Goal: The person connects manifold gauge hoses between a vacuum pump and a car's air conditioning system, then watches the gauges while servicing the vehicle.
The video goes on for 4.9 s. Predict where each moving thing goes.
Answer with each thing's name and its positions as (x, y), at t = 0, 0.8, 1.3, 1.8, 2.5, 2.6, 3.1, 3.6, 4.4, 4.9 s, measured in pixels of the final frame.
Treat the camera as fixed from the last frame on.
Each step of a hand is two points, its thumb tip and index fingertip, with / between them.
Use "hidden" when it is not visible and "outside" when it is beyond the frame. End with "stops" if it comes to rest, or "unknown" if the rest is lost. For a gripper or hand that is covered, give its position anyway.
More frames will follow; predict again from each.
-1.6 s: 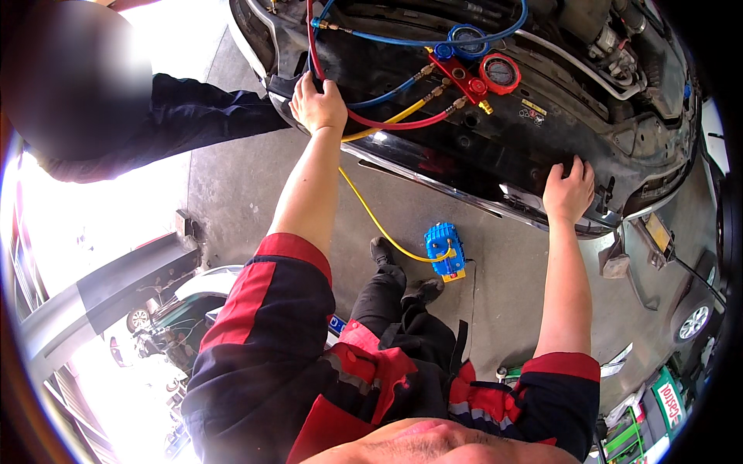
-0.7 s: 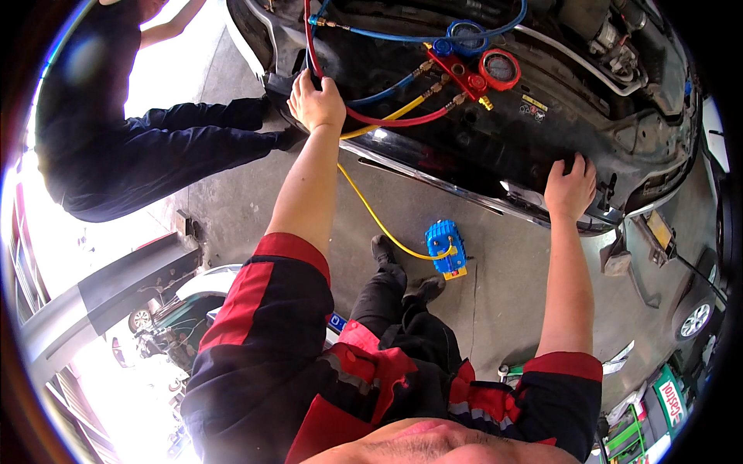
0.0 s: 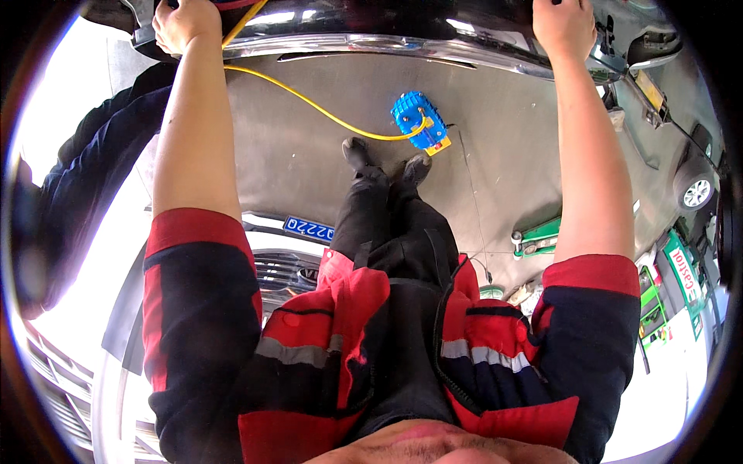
right hand: outside outside outside (555, 3)/(569, 3) stops

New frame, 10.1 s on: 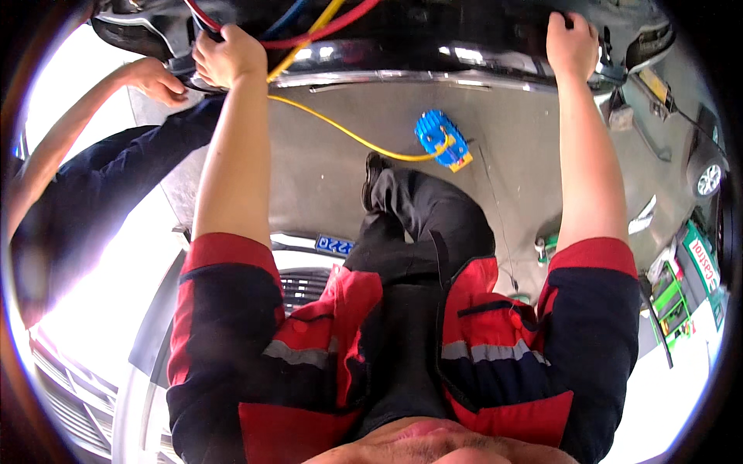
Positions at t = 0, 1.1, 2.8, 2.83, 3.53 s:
left hand: (226, 29)/(204, 33) (414, 167)/(411, 158) (400, 190)/(397, 187) (394, 180)/(392, 175) outside

